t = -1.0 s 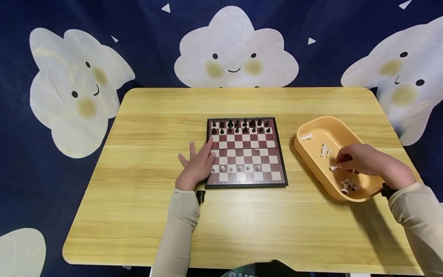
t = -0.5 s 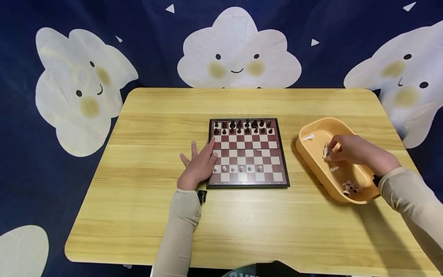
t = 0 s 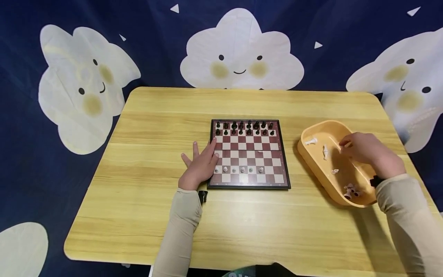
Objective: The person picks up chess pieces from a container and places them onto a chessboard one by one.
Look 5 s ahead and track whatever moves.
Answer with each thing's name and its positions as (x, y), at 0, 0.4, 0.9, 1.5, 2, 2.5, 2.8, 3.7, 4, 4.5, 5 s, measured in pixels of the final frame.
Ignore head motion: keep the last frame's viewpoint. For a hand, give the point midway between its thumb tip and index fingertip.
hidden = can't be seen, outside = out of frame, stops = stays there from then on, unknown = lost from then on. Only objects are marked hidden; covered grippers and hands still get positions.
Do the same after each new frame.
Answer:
white pawn: (333, 150) (336, 142) (304, 149) (275, 165) (270, 169) stops
right hand: (344, 148) (342, 138) (309, 149) (276, 165) (271, 169) (270, 170) (270, 169) (356, 174) unknown

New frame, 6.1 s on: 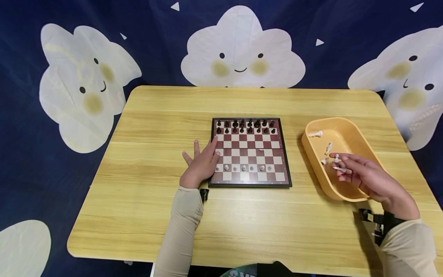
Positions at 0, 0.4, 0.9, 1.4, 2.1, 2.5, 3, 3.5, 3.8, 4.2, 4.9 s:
white pawn: (339, 168) (339, 165) (364, 158) (352, 148) (287, 153) (286, 153) (280, 163) (280, 167) stops
white bishop: (337, 159) (341, 156) (346, 149) stops
right hand: (338, 159) (341, 158) (365, 150) (351, 140) (290, 152) (288, 152) (283, 163) (283, 166) (283, 166) (282, 167) (351, 142)

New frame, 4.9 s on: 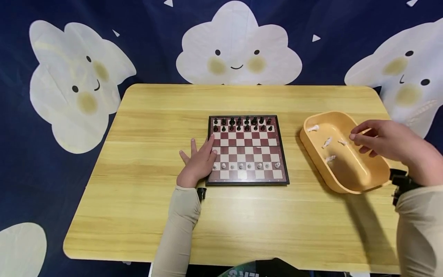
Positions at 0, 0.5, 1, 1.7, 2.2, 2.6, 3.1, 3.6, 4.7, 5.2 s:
tall white chess piece: (327, 142) (327, 142) (323, 137) (331, 138) (321, 145) (294, 161) (285, 163) (274, 166) (233, 175) (225, 174)
white knight: hidden hidden hidden hidden hidden hidden hidden hidden (248, 177) (239, 175)
right hand: (348, 139) (330, 142) (326, 139) (337, 137) (324, 149) (291, 166) (283, 161) (269, 169) (231, 176) (223, 175)

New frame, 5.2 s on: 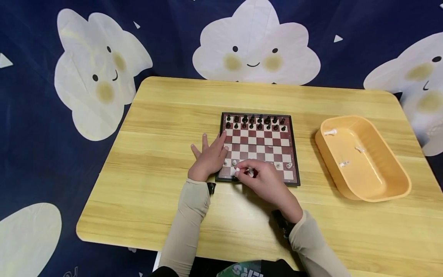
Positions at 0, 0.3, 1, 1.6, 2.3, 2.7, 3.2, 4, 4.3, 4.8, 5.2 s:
tall white chess piece: (237, 172) (229, 169) (226, 171) stops
white knight: (251, 173) hidden hidden hidden (240, 170) (246, 166) (236, 168) stops
right hand: (235, 172) (227, 170) (223, 171) (222, 172) (226, 172) (238, 166) (233, 171) stops

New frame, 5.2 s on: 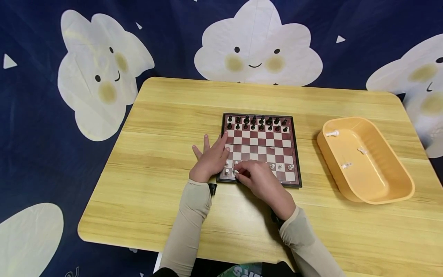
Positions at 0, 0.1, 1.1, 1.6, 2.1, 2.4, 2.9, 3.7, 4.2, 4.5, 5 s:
white chess piece: (347, 165) (347, 165) (347, 165) (347, 165) (340, 157) (349, 148) (364, 144) (361, 175) stops
white bishop: (362, 151) (362, 151) (362, 151) (362, 151) (362, 151) (362, 151) (362, 151) (362, 151) (336, 156) (323, 159) (302, 163)
right hand: (234, 174) (234, 174) (283, 162) unknown

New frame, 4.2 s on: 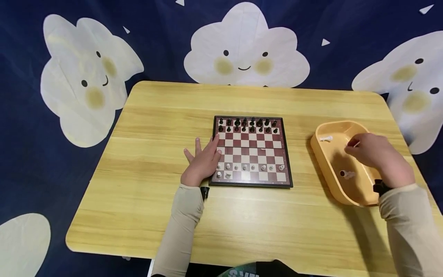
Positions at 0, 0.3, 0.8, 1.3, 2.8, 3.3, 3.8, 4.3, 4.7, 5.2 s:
white bishop: (327, 157) (313, 159) (291, 163) (305, 153) (284, 165) (280, 165) (263, 171) (264, 172) (264, 172) (266, 178)
right hand: (349, 149) (323, 145) (293, 160) (306, 158) (285, 166) (282, 167) (282, 166) (268, 177) (268, 176) (269, 181)

